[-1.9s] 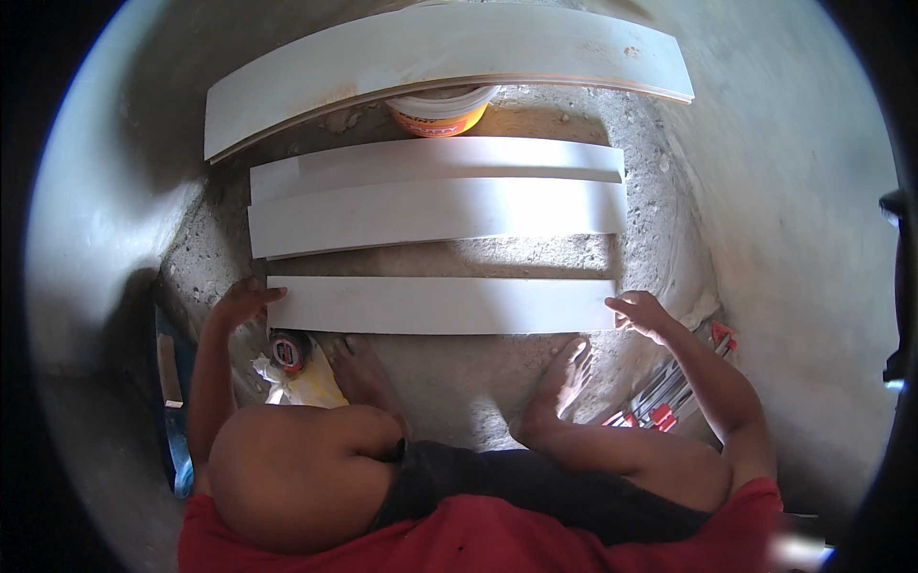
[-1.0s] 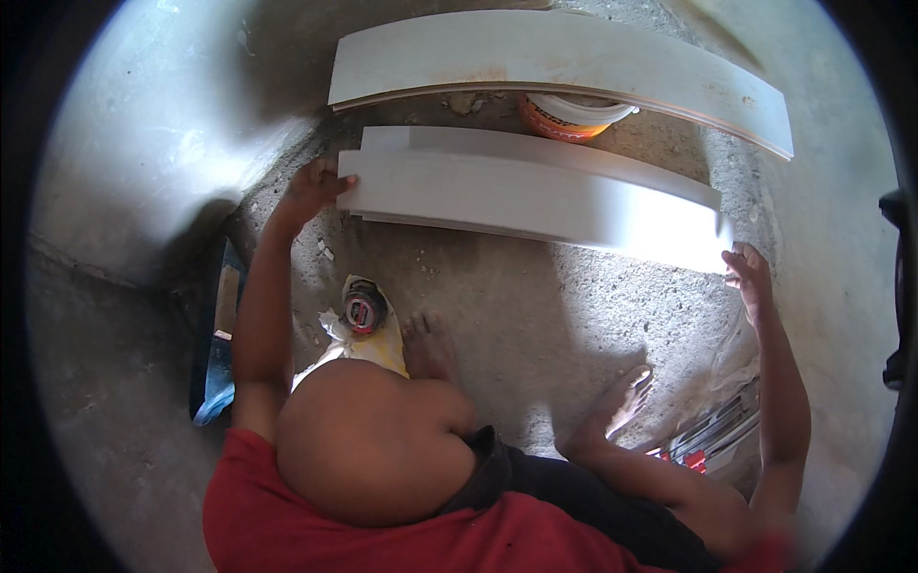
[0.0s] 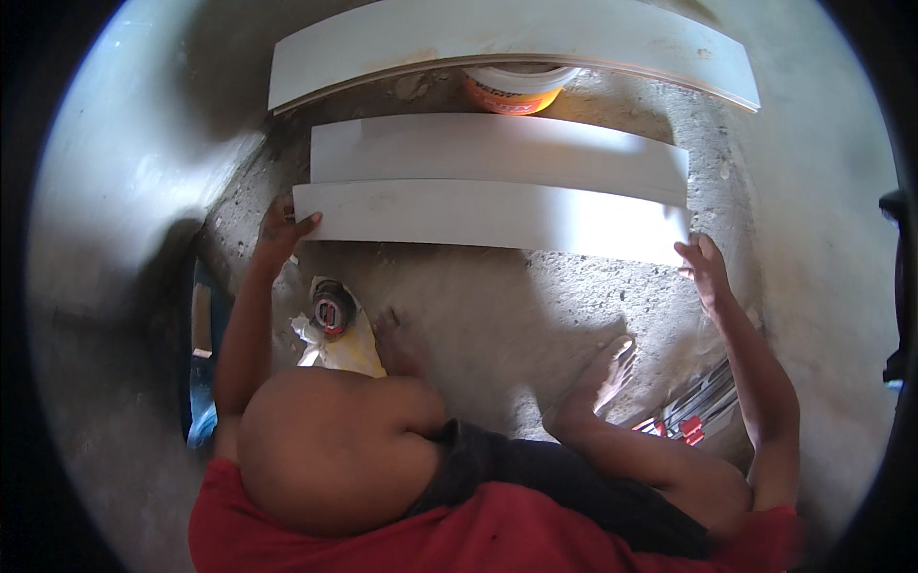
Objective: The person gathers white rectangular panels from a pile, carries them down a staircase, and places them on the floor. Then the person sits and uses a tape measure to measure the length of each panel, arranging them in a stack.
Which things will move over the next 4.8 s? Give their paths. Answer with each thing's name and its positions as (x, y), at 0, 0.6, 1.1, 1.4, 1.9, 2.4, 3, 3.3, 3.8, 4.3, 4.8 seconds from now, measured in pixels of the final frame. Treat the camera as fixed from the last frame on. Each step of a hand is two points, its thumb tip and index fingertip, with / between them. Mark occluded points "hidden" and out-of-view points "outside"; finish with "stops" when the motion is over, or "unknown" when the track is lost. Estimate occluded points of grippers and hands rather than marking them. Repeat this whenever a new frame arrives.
white rectangular panel: (495, 213) (487, 200) (497, 143) (500, 151) (508, 160) (510, 160) (498, 158) (497, 154) (496, 155) (495, 164) (496, 229)
left hand: (319, 214)/(300, 201) (308, 176)/(293, 163) (316, 135)/(303, 117) (323, 140)/(306, 128) (312, 142)/(300, 130) (310, 144)/(299, 133) (323, 148)/(306, 137) (323, 147)/(306, 137) (321, 149)/(304, 135) (318, 161)/(297, 152) (331, 224)/(308, 218)
right hand: (678, 244)/(682, 244) (677, 267)/(680, 257) (692, 215)/(695, 206) (689, 224)/(690, 214) (684, 227)/(685, 214) (684, 224)/(686, 210) (691, 229)/(690, 213) (689, 229)/(690, 212) (689, 227)/(690, 213) (696, 229)/(695, 220) (680, 261)/(685, 255)

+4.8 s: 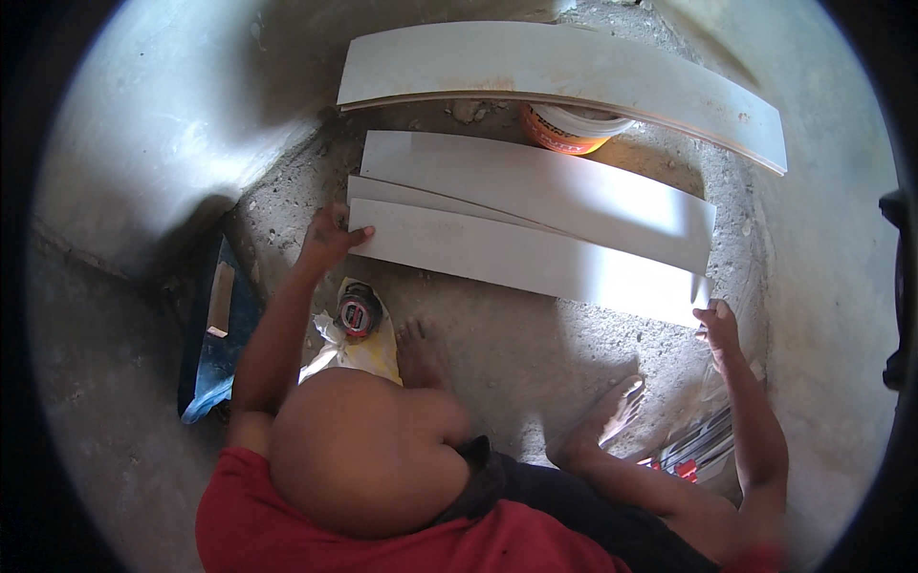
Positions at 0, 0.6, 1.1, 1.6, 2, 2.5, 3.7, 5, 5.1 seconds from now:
white rectangular panel: (531, 259) (536, 257) (546, 216) (582, 240) (733, 284) (711, 147) (476, 231) (542, 202) (543, 201)
left hand: (370, 228)/(347, 218) (370, 224)/(350, 212) (386, 206)/(360, 196) (364, 224)/(356, 217) (454, 324)/(457, 291) (643, 227)/(676, 140) (385, 223)/(385, 220) (377, 338)/(358, 292) (378, 336)/(356, 288)
right hand: (695, 310)/(700, 305) (703, 312)/(704, 300) (730, 254)/(724, 252) (792, 285)/(767, 263) unknown

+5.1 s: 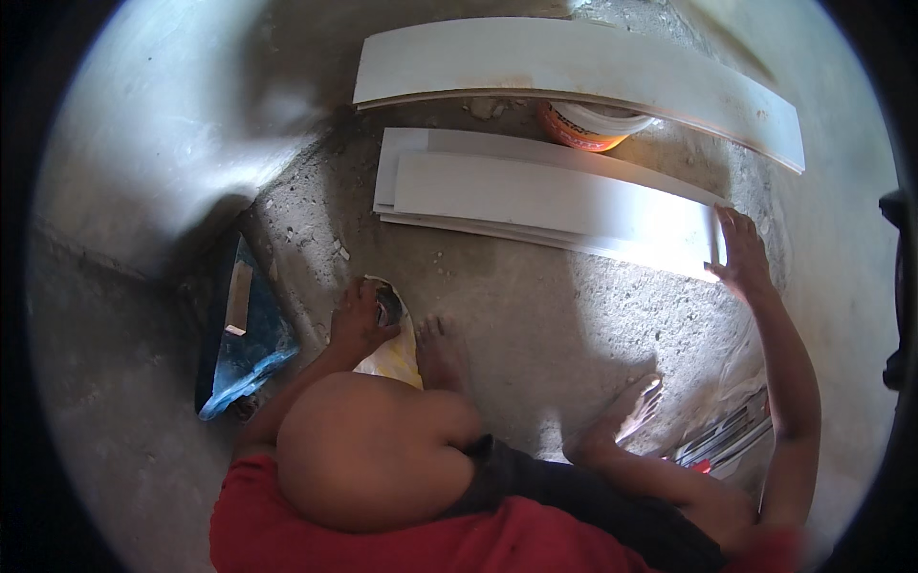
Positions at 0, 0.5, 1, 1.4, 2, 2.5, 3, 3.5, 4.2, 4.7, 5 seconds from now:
red and black tape measure: (384, 304) (380, 268) (496, 255) (548, 320) (513, 309) (458, 298) (373, 285) (376, 303) (399, 311) (384, 315) (385, 310)
left hand: (397, 333)/(375, 286) (387, 297)/(405, 248) (488, 309)/(519, 214) (541, 342)/(567, 253) (530, 284)/(548, 306) (491, 300)/(479, 289) (410, 275)/(394, 243) (412, 307)/(407, 274) (426, 318)/(431, 296) (422, 302)/(430, 303) (417, 300)/(423, 299)
right hand: (712, 258)/(718, 207) (683, 248)/(686, 199) (579, 233)/(566, 270) (560, 288)/(541, 297) (550, 318)/(555, 265) (550, 266)/(566, 274) (639, 206)/(636, 218) (638, 232)/(642, 240) (627, 221)/(629, 218) (637, 229)/(642, 227) (707, 205)/(710, 203)

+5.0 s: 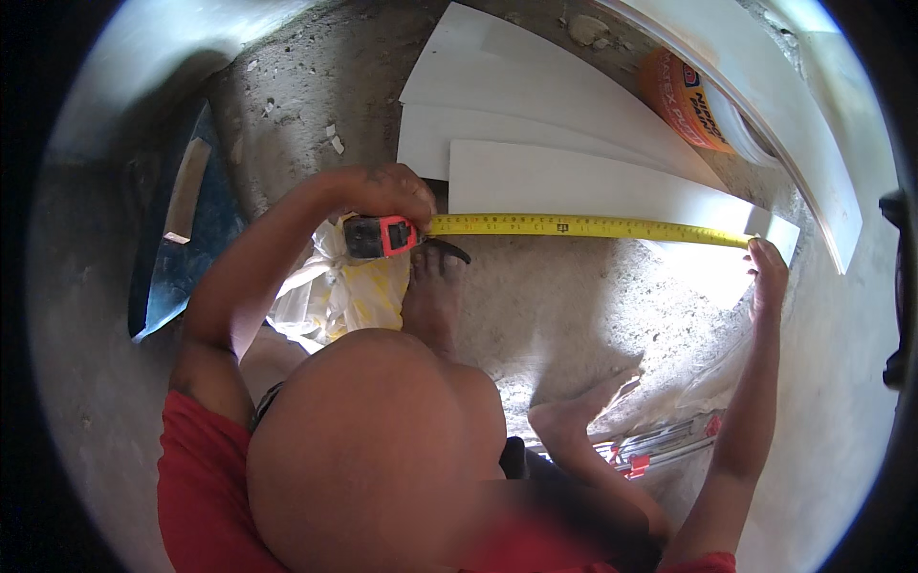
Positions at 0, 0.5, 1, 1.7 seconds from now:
red and black tape measure: (382, 235) (376, 238) (392, 214) (376, 214)
left hand: (425, 230)/(427, 225) (426, 216)/(432, 192) (434, 196)/(431, 192) (424, 200)/(425, 198)

